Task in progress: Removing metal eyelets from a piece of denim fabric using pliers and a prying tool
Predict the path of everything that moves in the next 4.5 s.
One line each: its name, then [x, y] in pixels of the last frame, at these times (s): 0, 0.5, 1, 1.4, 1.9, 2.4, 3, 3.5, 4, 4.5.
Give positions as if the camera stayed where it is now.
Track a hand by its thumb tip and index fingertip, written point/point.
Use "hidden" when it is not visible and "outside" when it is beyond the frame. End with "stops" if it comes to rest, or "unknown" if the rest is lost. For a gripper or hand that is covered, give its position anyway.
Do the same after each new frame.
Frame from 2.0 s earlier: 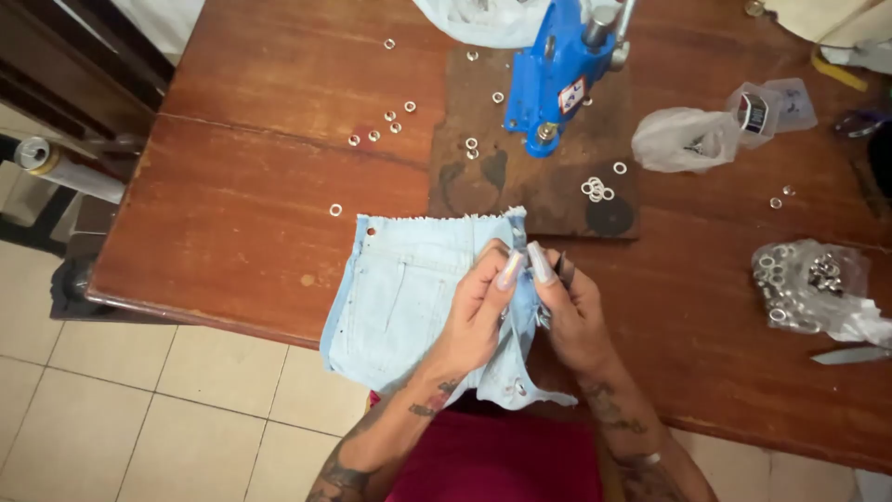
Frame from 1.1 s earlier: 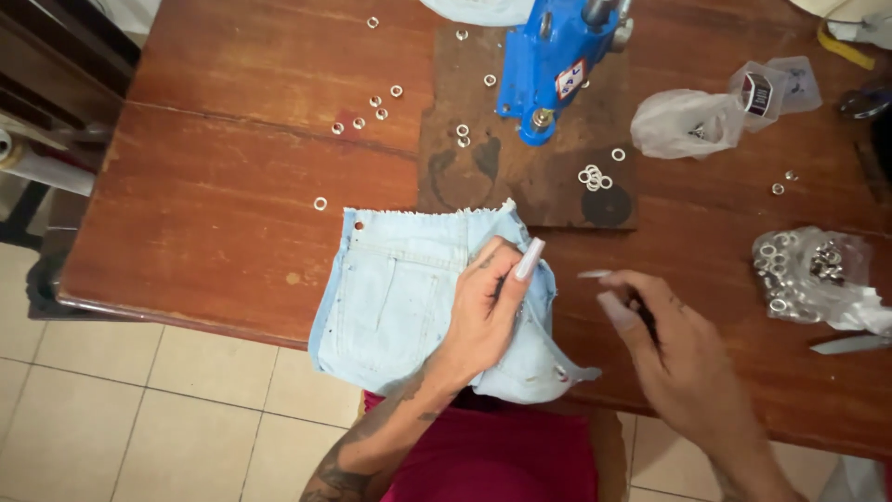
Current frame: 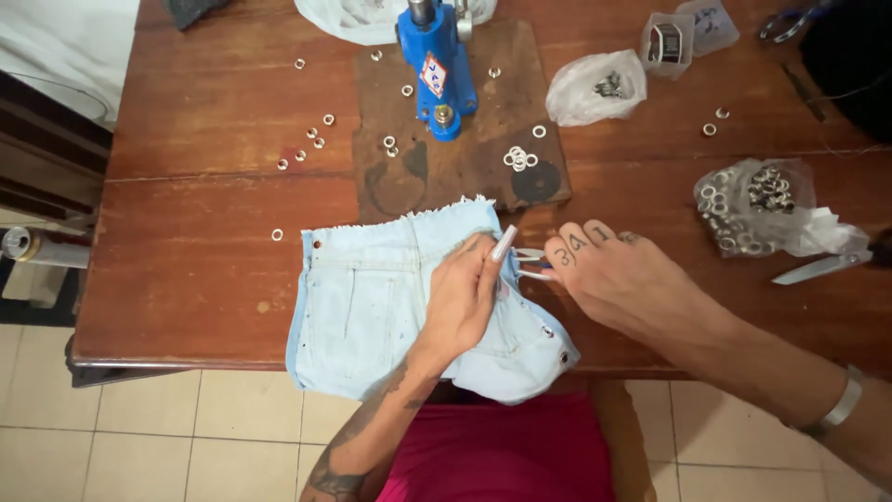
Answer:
left hand: [498, 248]/[492, 281] [494, 248]/[492, 286] [493, 249]/[488, 284] [492, 250]/[489, 284] [492, 251]/[488, 285] [501, 254]/[492, 281] [499, 258]/[492, 285] [497, 255]/[491, 280] [499, 256]/[491, 281] [479, 253]/[484, 282]
right hand: [552, 268]/[574, 269] [561, 253]/[567, 255] [567, 262]/[577, 261] [546, 271]/[564, 246] [572, 243]/[553, 240] [555, 260]/[554, 261] [548, 261]/[555, 261] [553, 275]/[561, 252] [548, 270]/[554, 246] [503, 271]/[522, 268]

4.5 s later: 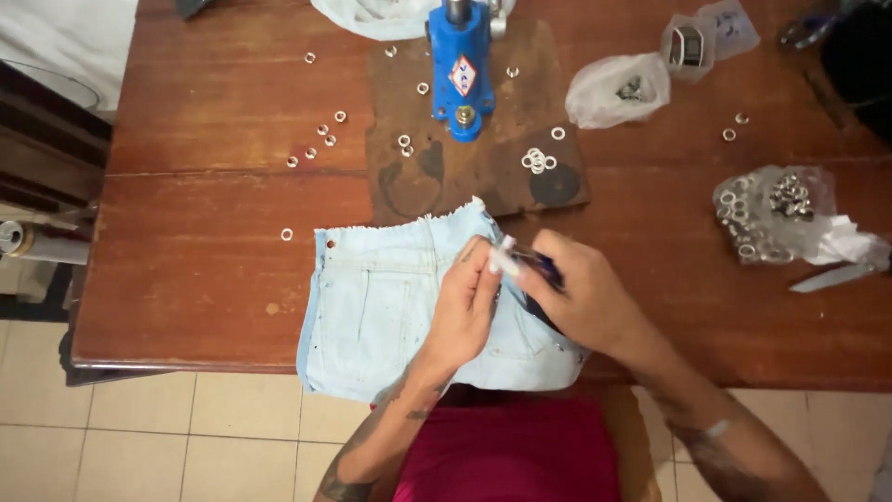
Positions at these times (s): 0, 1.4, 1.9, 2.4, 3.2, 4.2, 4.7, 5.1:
light blue denim shorts: [429, 304] [404, 308] [411, 310] [405, 316] [395, 303] stops
blue-handled pliers: [539, 265] hidden [548, 271] [554, 280] [483, 376] [524, 263] [522, 265] [549, 275]
left hand: [494, 255]/[498, 285] [472, 250]/[468, 276] [471, 236]/[490, 267] [462, 240]/[459, 223] [436, 235]/[449, 256] [470, 243]/[477, 274] [475, 246]/[489, 253] [463, 247]/[469, 269]
right hand: [516, 272]/[535, 269] [498, 254]/[490, 277] [511, 291]/[523, 275] [529, 290]/[547, 276] [429, 370]/[463, 330] [496, 258]/[523, 257] [494, 257]/[503, 274] [554, 256]/[533, 280]

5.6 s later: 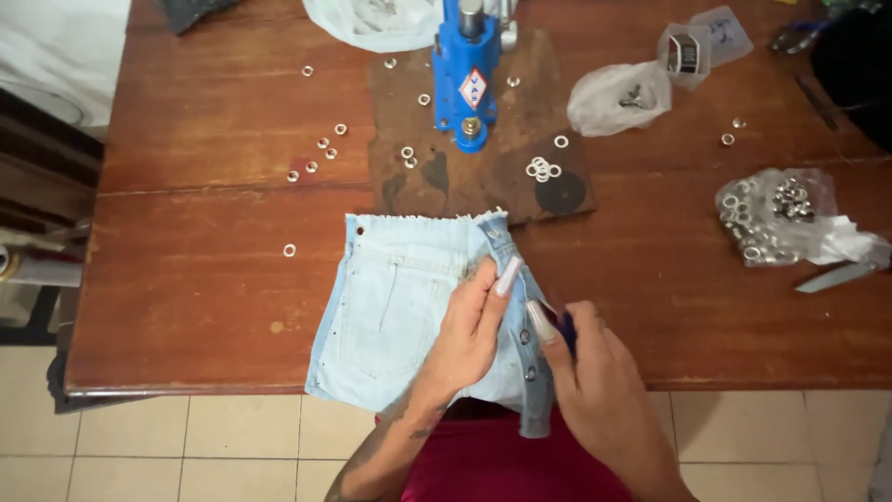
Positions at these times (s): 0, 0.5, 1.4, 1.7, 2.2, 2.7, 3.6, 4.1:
light blue denim shorts: [432, 311] [436, 315] [440, 318] [442, 318] [461, 304] [409, 212] [465, 257] [462, 260]
blue-handled pliers: [560, 322] [559, 320] [578, 330] [595, 350] [648, 323] [601, 323] [527, 342] [521, 331]
left hand: [503, 281]/[493, 309] [518, 289]/[509, 319] [503, 281]/[501, 313] [514, 284]/[506, 312] [460, 249]/[455, 282] [253, 136]/[252, 65] [459, 295]/[469, 311] [457, 299]/[462, 322]
right hand: [548, 332]/[561, 338] [551, 331]/[563, 347] [582, 313]/[584, 335] [594, 336]/[590, 375] [638, 328]/[614, 341] [611, 322]/[574, 351] [516, 320]/[514, 370] [513, 309]/[512, 352]

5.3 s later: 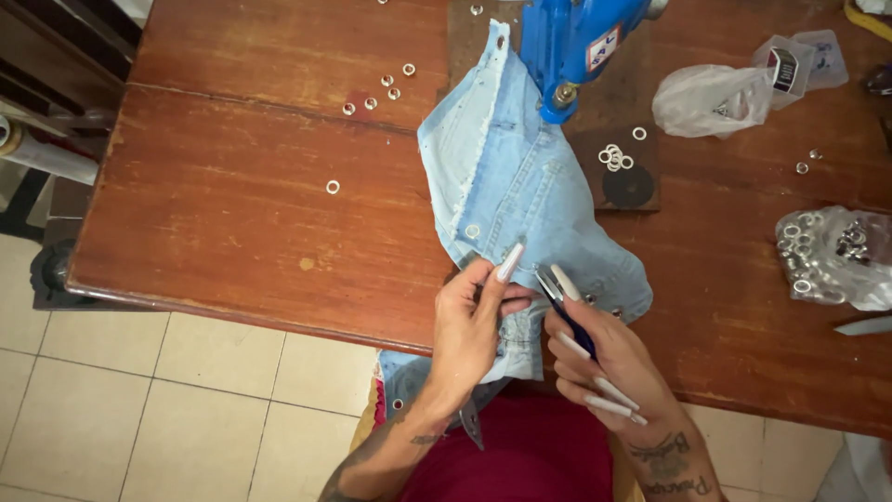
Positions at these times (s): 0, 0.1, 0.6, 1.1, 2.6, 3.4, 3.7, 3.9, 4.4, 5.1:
blue-handled pliers: [569, 317] [569, 319] [566, 311] [546, 290] [558, 305] [554, 303] [556, 301] [552, 297] [551, 294] [554, 288]
left hand: [505, 268]/[513, 291] [504, 266]/[507, 293] [508, 269]/[517, 292] [503, 268]/[518, 279] [484, 303]/[502, 263] [496, 290]/[510, 252] [501, 290]/[511, 260] [497, 288]/[512, 257] [492, 279]/[505, 257] [502, 274]/[517, 248]
right hand: [563, 294]/[561, 341] [563, 296]/[560, 343] [560, 287]/[556, 331] [547, 295]/[559, 342] [551, 289]/[560, 337] [546, 281]/[548, 330] [550, 277]/[554, 321] [539, 270]/[550, 318] [536, 265]/[547, 310] [543, 261]/[553, 308]

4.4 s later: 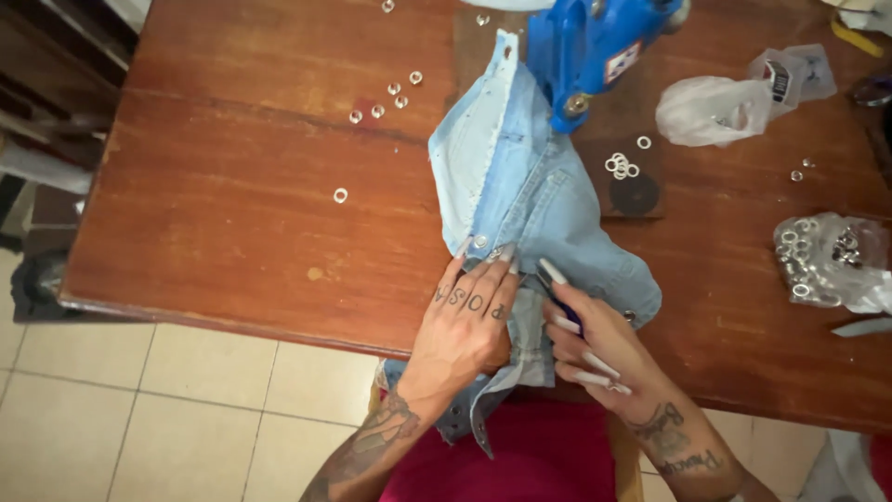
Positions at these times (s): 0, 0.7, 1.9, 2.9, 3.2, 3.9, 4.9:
light blue denim shorts: [527, 234] [529, 231] [530, 241] [534, 243] stops
blue-handled pliers: [563, 305] [566, 299] [563, 313] [548, 304] [539, 303] [628, 320] [633, 370]
left hand: [507, 292]/[519, 270] [518, 288]/[531, 261] [511, 313]/[524, 279] [518, 322]/[530, 282] [504, 319]/[521, 284] [479, 320]/[518, 280] [535, 262]/[466, 244]
right hand: [547, 277]/[560, 321] [554, 272]/[564, 320] [556, 292]/[563, 338] [549, 293]/[565, 340] [541, 304]/[555, 351] [622, 291]/[616, 337] [633, 342]/[625, 394]

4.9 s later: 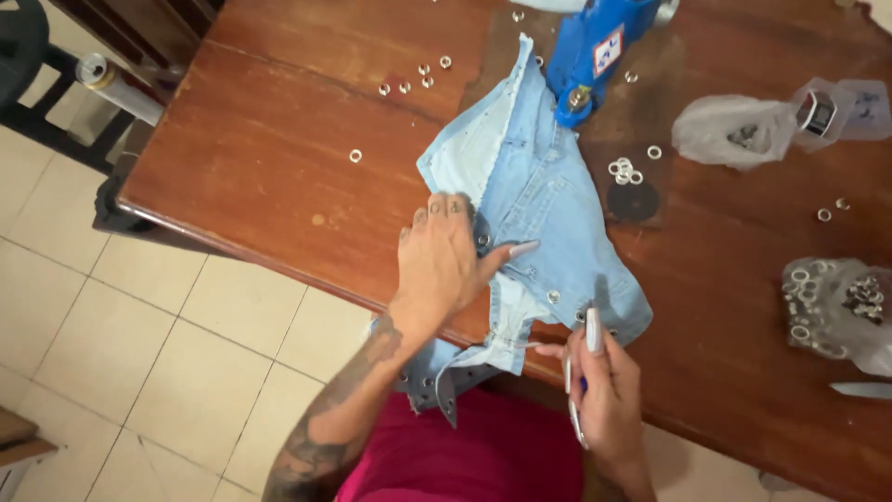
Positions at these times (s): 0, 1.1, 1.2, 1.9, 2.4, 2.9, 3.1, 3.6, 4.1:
blue-handled pliers: [585, 360] [562, 344] [564, 342] [569, 331] [568, 320] [567, 311] [563, 323] [562, 319] [547, 303]
left hand: [523, 248]/[460, 218] [507, 278]/[478, 243] [531, 280]/[497, 233] [513, 268]/[481, 287] [509, 269]/[480, 289] [515, 281]/[491, 297] [508, 276]/[499, 288] [508, 275]/[490, 290] [504, 272]/[490, 281]
right hand: [591, 332]/[574, 382] [564, 314]/[543, 358] [562, 314]/[548, 358] [565, 304]/[558, 355] [567, 301]/[564, 349] [570, 294]/[558, 338] [560, 299]/[556, 346] [565, 304]/[559, 347] [552, 305]/[556, 346]

